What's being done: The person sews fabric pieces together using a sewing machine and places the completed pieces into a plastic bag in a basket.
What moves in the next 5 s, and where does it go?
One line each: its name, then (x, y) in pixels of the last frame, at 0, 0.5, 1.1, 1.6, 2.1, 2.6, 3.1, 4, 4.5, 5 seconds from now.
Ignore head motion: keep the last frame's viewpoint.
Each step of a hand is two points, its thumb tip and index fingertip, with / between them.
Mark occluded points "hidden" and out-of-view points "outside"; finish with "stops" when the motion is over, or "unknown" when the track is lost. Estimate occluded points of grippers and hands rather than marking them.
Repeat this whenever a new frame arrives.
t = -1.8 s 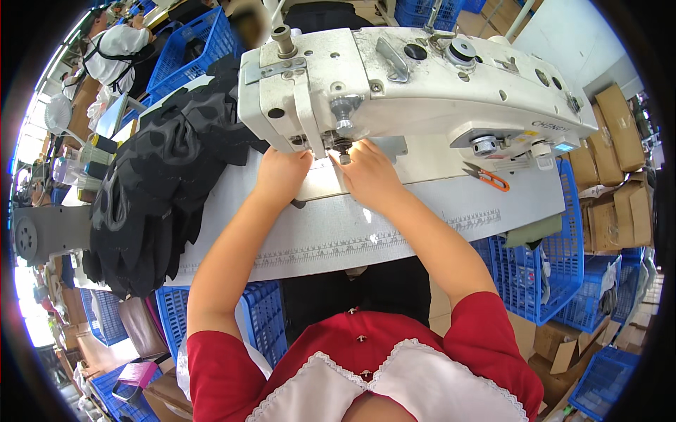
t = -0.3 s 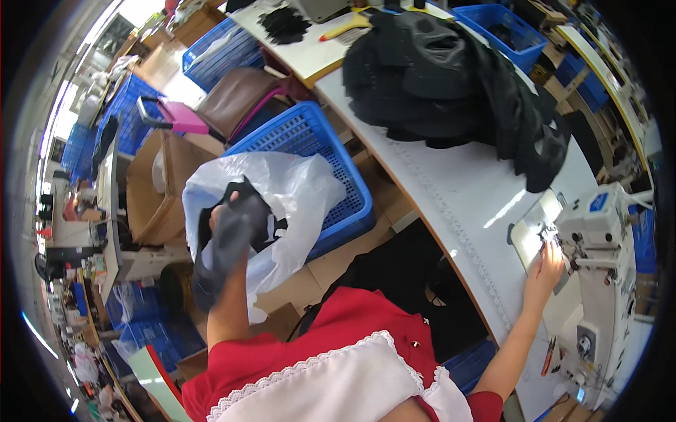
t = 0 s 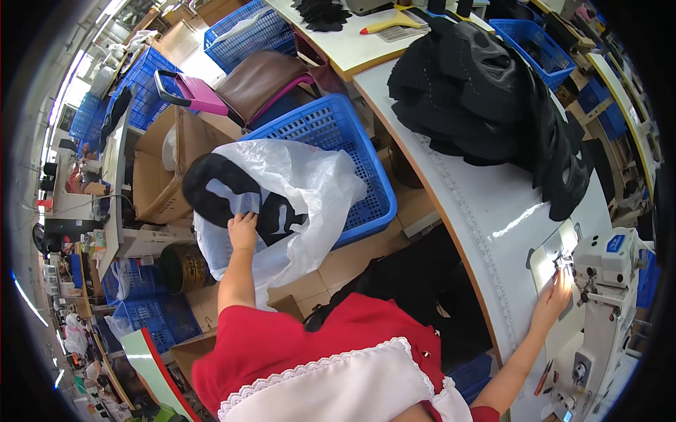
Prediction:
black fabric shoe upper: (220, 190) (246, 177) (275, 207) (283, 202) (298, 196) stops
white plastic bag: (280, 211) (280, 211) (280, 211) (280, 211) (273, 211) (270, 214) (278, 206) (269, 192) (302, 192) (311, 186)
left hand: (252, 224)/(254, 214) (275, 217)/(275, 218) (283, 246)/(283, 246) (285, 231)/(285, 225) (209, 243)/(206, 250) (203, 234)/(201, 243) (216, 214)/(210, 226) (332, 171)/(329, 152) (404, 169)/(400, 161) (379, 174)/(364, 159)

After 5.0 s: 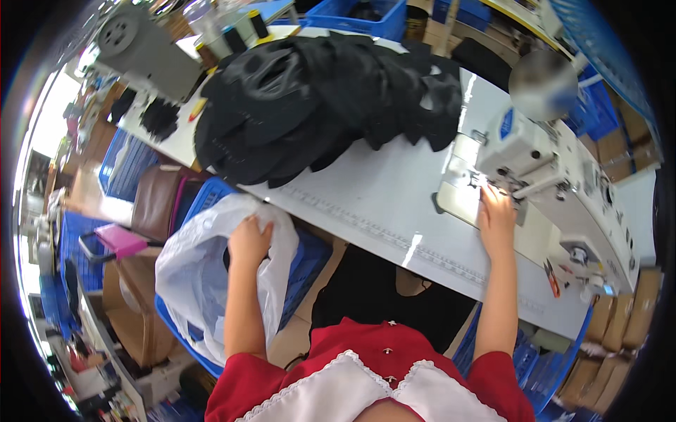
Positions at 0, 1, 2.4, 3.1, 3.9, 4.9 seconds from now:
white plastic bag: (220, 272) (216, 257) stops
black fabric shoe upper: hidden hidden (437, 80) (460, 86) hidden (452, 178)
left hand: (271, 224)/(255, 219) outside (458, 99)/(461, 100) (480, 137)/(479, 138) (450, 150)/(454, 138) (448, 179)/(450, 166)
right hand: (485, 210)/(485, 189) (481, 209)/(481, 191) (477, 206)/(479, 196) (486, 192)/(487, 191) (482, 196)/(483, 199) (481, 216)/(480, 209)

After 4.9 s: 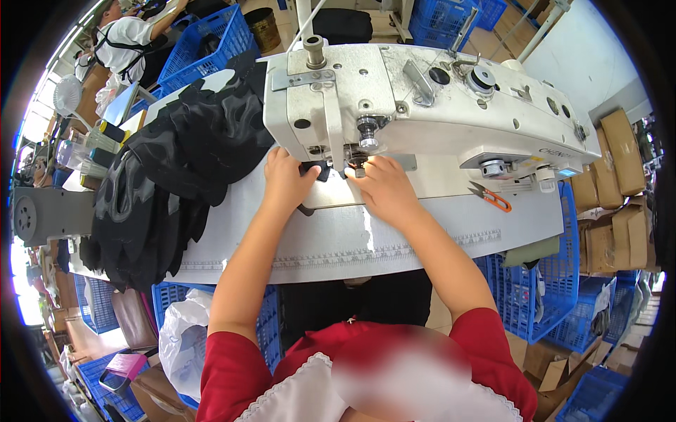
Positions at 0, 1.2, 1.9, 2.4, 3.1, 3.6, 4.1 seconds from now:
black fabric shoe upper: (315, 169) (319, 170) (316, 165) (319, 162) (314, 162) (312, 93) (312, 29)
black fabric shoe upper: (235, 121) (235, 121) (235, 121) (235, 121) (235, 121) (235, 121) (245, 50)
left hand: (315, 171)/(310, 157) (319, 173)/(312, 161) (318, 164)/(315, 149) (315, 159)/(314, 146) (311, 159)/(310, 148) (294, 126)/(298, 112) (243, 4)/outside
right hand: (364, 185)/(357, 180) (350, 194)/(346, 174) (349, 194)/(355, 180) (346, 191)/(346, 166) (347, 192)/(351, 167) (349, 193)/(352, 168) (372, 144)/(378, 130)

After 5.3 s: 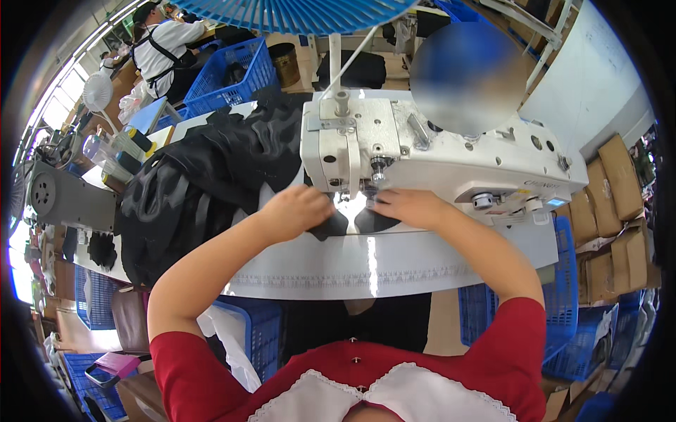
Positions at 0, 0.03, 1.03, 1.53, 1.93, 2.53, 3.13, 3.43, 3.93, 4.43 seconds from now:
black fabric shoe upper: (343, 216) (344, 219) (348, 206) (347, 205) (349, 204) (349, 201) (349, 202) (348, 200) (347, 198) (344, 193)
left hand: (308, 217)/(323, 207) (313, 223)/(330, 213) (331, 233)/(339, 216) (332, 232)/(339, 216) (331, 226)/(338, 211) (333, 226)/(335, 215) (334, 225)/(336, 212) (333, 222)/(337, 213) (334, 217)/(337, 211) (331, 208)/(333, 204)
right hand: (389, 214)/(383, 205) (386, 216)/(377, 208) (370, 230)/(361, 221) (369, 230)/(361, 221) (367, 222)/(361, 215) stops

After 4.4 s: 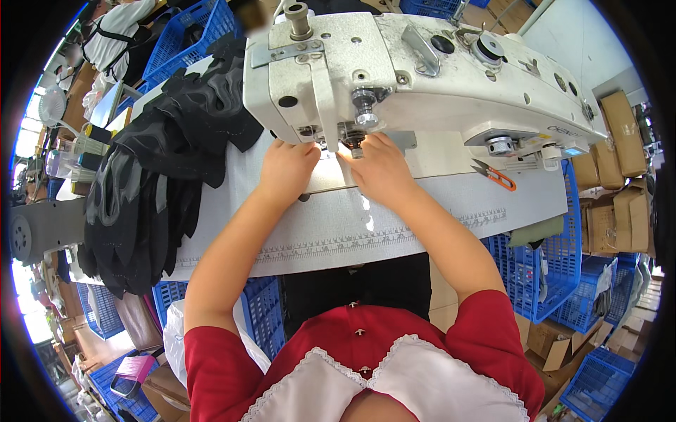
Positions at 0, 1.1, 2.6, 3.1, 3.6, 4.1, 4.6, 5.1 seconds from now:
black fabric shoe upper: (320, 145) hidden (280, 337) (225, 329) (215, 350) hidden hidden hidden
black fabric shoe upper: hidden hidden (241, 86) (241, 86) (241, 86) (241, 86) (224, 93) (224, 62)
left hand: (310, 161)/(312, 155) (308, 150)/(309, 147) (265, 322)/(257, 309) (220, 324)/(216, 321) (226, 358)/(222, 358) (193, 163)/(189, 154) (218, 121)/(179, 112) (217, 47)/(206, 44)
right hand: (356, 166)/(352, 163) (354, 164)/(350, 159) (369, 149)/(350, 132) (371, 145)/(352, 129) (338, 159)/(319, 141) (358, 158)/(348, 141) (351, 157)/(353, 151) (349, 155)/(346, 144)

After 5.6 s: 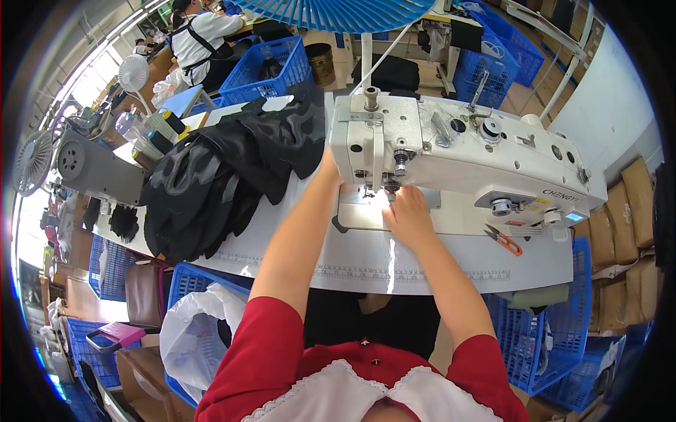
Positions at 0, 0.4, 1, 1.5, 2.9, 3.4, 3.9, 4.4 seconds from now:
black fabric shoe upper: (321, 136) (337, 161) (359, 198) (357, 197) (359, 195) (354, 190) (348, 188) (349, 187)
left hand: (342, 121)/(336, 117) (352, 163)/(356, 151) (349, 204)/(335, 203) (353, 198)/(343, 191) (355, 200)/(347, 195) (355, 192)/(353, 177) stops
right hand: (387, 207)/(395, 198) (382, 202)/(392, 201) (388, 220)/(385, 214) (387, 217)/(383, 208) (384, 218)/(377, 200) (380, 218)/(377, 196) (379, 216)/(382, 196) (379, 217)/(382, 197)

